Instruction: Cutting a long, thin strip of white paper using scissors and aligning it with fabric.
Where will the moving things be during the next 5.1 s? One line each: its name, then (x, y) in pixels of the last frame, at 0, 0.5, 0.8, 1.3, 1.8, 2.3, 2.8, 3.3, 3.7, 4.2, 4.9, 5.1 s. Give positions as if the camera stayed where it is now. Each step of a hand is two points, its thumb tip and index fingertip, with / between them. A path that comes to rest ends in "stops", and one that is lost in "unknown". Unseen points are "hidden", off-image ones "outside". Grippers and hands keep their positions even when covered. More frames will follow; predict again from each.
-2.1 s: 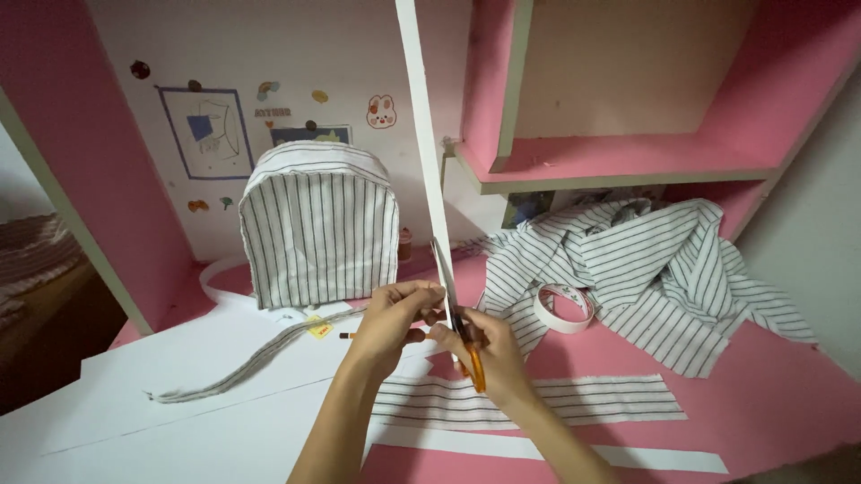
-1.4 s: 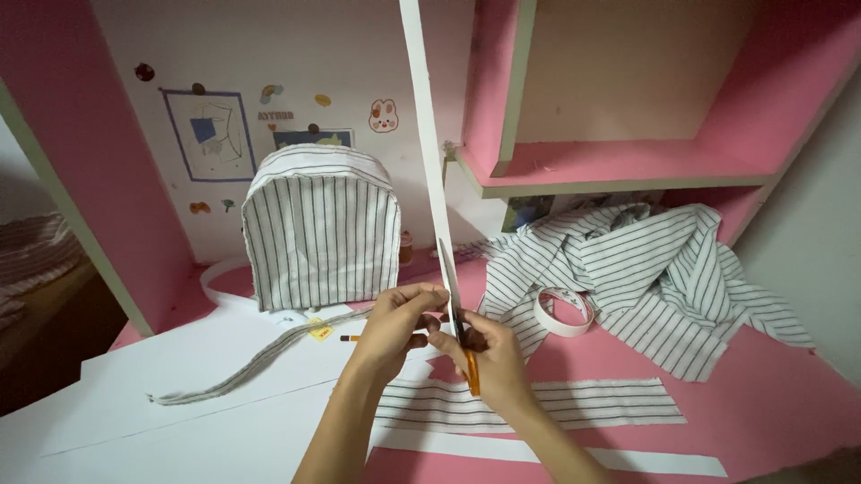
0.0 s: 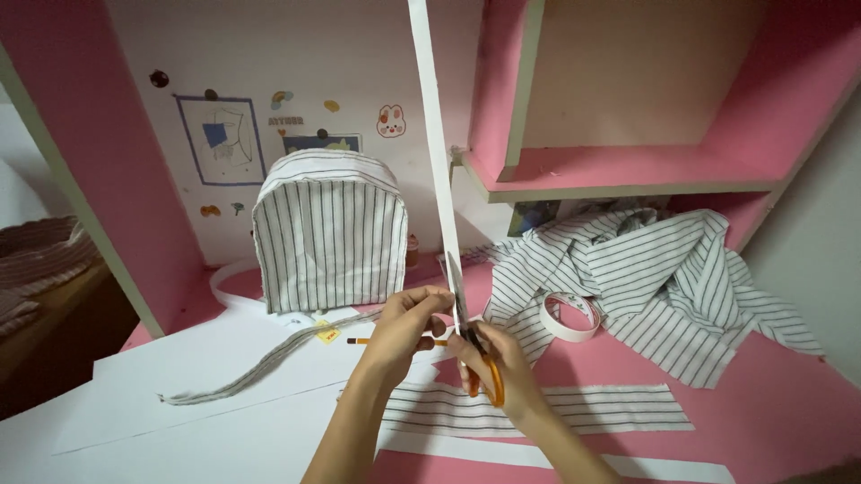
orange-handled scissors: (468, 333) (469, 321) (470, 312) (468, 306) (469, 305) (469, 303) (469, 303) (473, 310) (472, 294) (467, 288) stops
long thin white paper strip: (443, 188) (442, 189) (446, 190) (446, 191) (448, 188) (448, 187) (445, 186) (449, 185) (447, 180) (445, 174) stops
left hand: (451, 300)/(451, 304) (453, 305)/(452, 315) (454, 311)/(463, 314) (455, 316)/(467, 310) (457, 315)/(469, 309) (456, 313)/(467, 307) (451, 313)/(463, 309) (452, 315)/(463, 320) (462, 309)/(460, 328) (452, 312)/(454, 331) (449, 325)/(452, 333) (455, 322)/(446, 335)
right hand: (449, 339)/(452, 350) (446, 328)/(443, 327) (444, 316)/(453, 320) (441, 309)/(451, 310) (443, 310)/(448, 311) (442, 311)/(446, 305) (439, 311)/(445, 301) (452, 318)/(461, 326) (445, 301)/(456, 310) (442, 293)/(443, 294) (439, 289)/(441, 287) (431, 283)/(439, 282)

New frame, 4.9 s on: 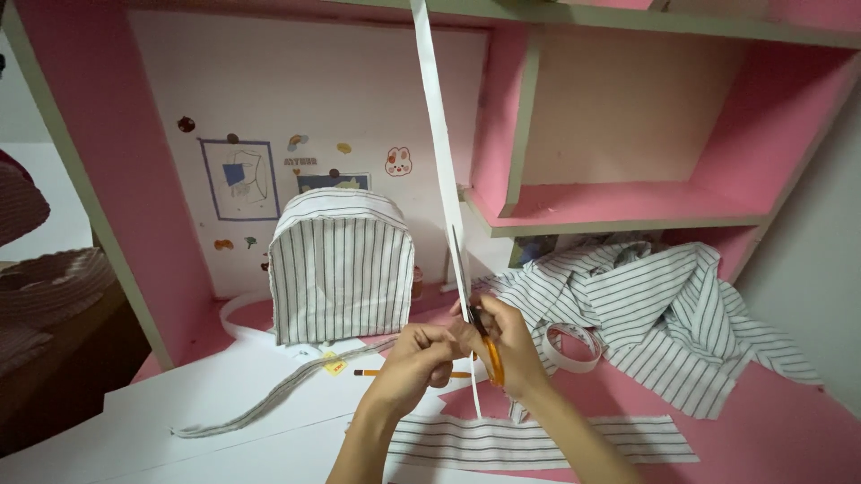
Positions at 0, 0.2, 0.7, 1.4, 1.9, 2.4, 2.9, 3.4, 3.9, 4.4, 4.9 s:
orange-handled scissors: (475, 317) (472, 313) (471, 309) (473, 307) (474, 309) (481, 303) (484, 302) (462, 261) stops
right hand: (448, 319)/(449, 318) (441, 314)/(447, 313) (440, 311)/(448, 320) (444, 314)/(458, 327) (452, 320)/(456, 330) (460, 309)/(476, 339) (460, 310)/(472, 329) (434, 261)/(456, 286) (430, 261)/(438, 277) (430, 260)/(441, 283) (425, 264)/(450, 291)

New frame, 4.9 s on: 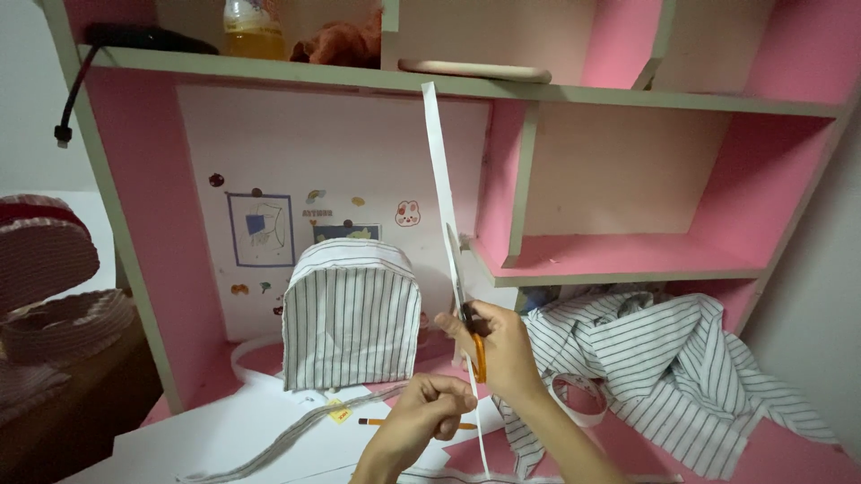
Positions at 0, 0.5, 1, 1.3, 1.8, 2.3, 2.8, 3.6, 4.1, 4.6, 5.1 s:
orange-handled scissors: (465, 312) (470, 313) (468, 298) (462, 291) (467, 281) (459, 274) (461, 275) (465, 277) (467, 292) (473, 317) (471, 325)
long thin white paper strip: (455, 276) (458, 276) (455, 276) (453, 276) (456, 273) (451, 268) (454, 267) (459, 270) (459, 281) (474, 272) (469, 280)
left hand: (464, 406)/(473, 412) (474, 404)/(475, 413) (474, 404)/(469, 419) (469, 407)/(473, 414) (472, 409)/(472, 418) (469, 406)/(473, 416) (472, 407)/(474, 414) (464, 411)/(477, 414) (489, 415)/(484, 426) (428, 359)/(426, 371) (382, 310)/(370, 286)
right hand: (435, 316)/(458, 342) (448, 314)/(464, 341) (444, 303)/(454, 325) (436, 292)/(452, 314) (440, 284)/(451, 303) (428, 271)/(448, 295) (431, 275)/(454, 300) (434, 275)/(458, 302) (439, 294)/(446, 308) (450, 321)/(446, 321) (452, 326)/(449, 330)

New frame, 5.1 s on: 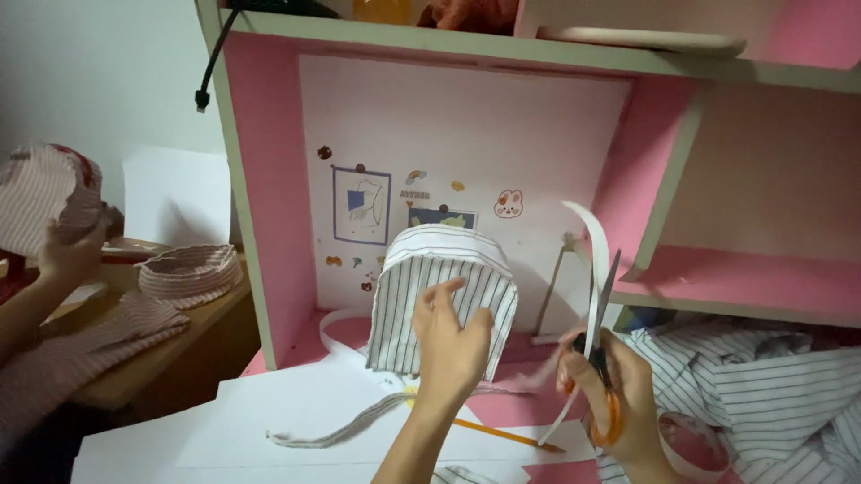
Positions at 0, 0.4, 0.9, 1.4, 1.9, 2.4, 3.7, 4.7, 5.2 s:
orange-handled scissors: (593, 352) (605, 379) (610, 356) (607, 290) (609, 269) (607, 288) (620, 301) (638, 293) (622, 248)
long thin white paper strip: (596, 298) (606, 310) (637, 251) (640, 173) (630, 176) (630, 191) (610, 216) (605, 219) (618, 213)
left hand: (486, 316)/(472, 284) (592, 265)/(598, 268) (645, 201)/(625, 219) (653, 71)/(602, 138) (656, 49)/(582, 112) (642, 58)/(610, 111) (606, 196)/(603, 209) (601, 206)/(599, 205) (614, 197)/(608, 205)
right hand: (571, 351)/(562, 351) (578, 372)/(575, 380) (577, 352)/(580, 346) (577, 284)/(572, 277) (581, 262)/(569, 264) (581, 281)/(574, 287) (608, 313)/(602, 324) (618, 304)/(611, 315) (591, 249)/(587, 245)

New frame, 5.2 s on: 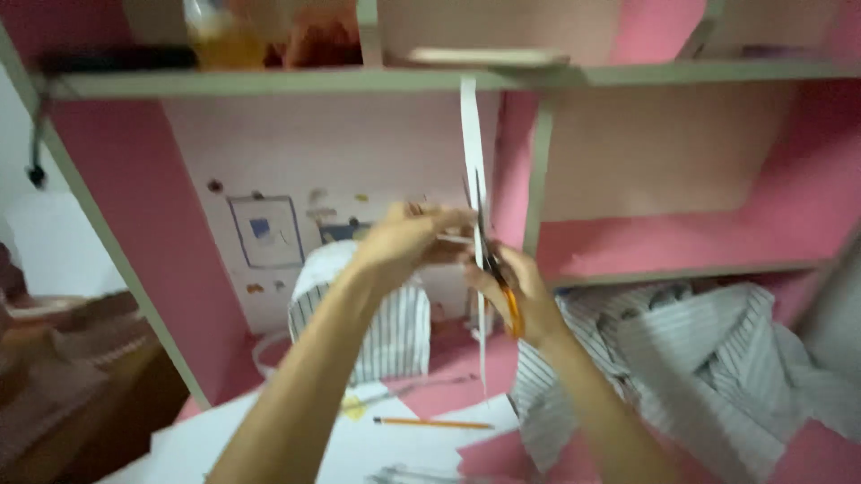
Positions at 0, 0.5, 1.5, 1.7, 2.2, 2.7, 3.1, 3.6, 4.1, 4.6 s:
right hand: (462, 270)/(462, 264) (463, 260)/(463, 254) (457, 257)/(457, 258) (456, 253)/(456, 259) (466, 262)/(455, 252) (455, 266)/(453, 249) (457, 261)/(450, 246) (456, 263)/(456, 248) (455, 268)/(457, 264) (455, 271)/(464, 273)

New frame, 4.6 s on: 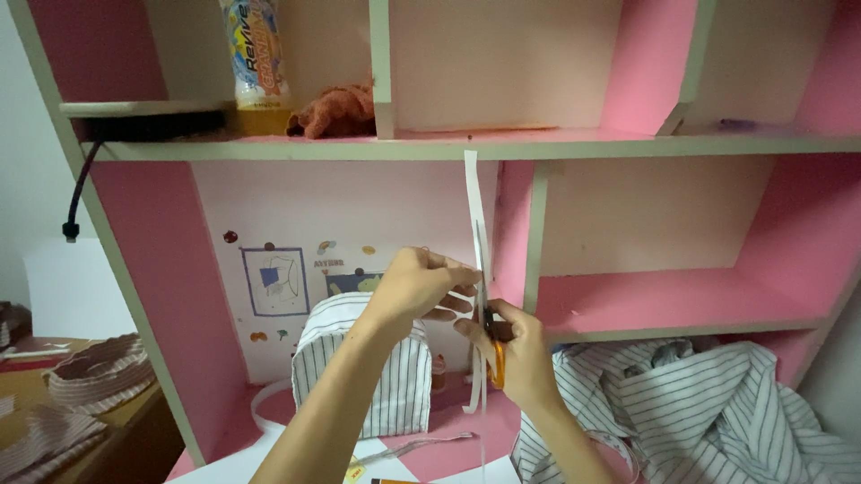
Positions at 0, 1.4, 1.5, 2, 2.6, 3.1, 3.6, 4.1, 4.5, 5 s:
orange-handled scissors: (487, 316) (493, 309) (496, 311) (507, 332) (500, 319) (505, 332) (574, 377) (528, 354) (496, 312) (484, 284)
long thin white paper strip: (480, 293) (484, 287) (486, 289) (491, 291) (484, 289) (480, 288) (478, 286) (484, 284) (470, 279) (475, 281)
left hand: (474, 276)/(479, 284) (469, 233)/(467, 235) (472, 231)/(470, 236) (477, 230)/(475, 237) (472, 230)/(470, 238) (471, 230)/(470, 237) (474, 231)/(474, 239) (475, 231)/(475, 238) (470, 228)/(458, 236) (476, 248)/(472, 248)
right hand: (455, 323)/(464, 325) (471, 313)/(475, 333) (479, 308)/(481, 333) (493, 338)/(478, 339) (491, 325)/(475, 330) (521, 318)/(483, 328) (604, 381)/(555, 382) (516, 373)/(513, 384) (477, 324)/(479, 350) (453, 297)/(456, 316)

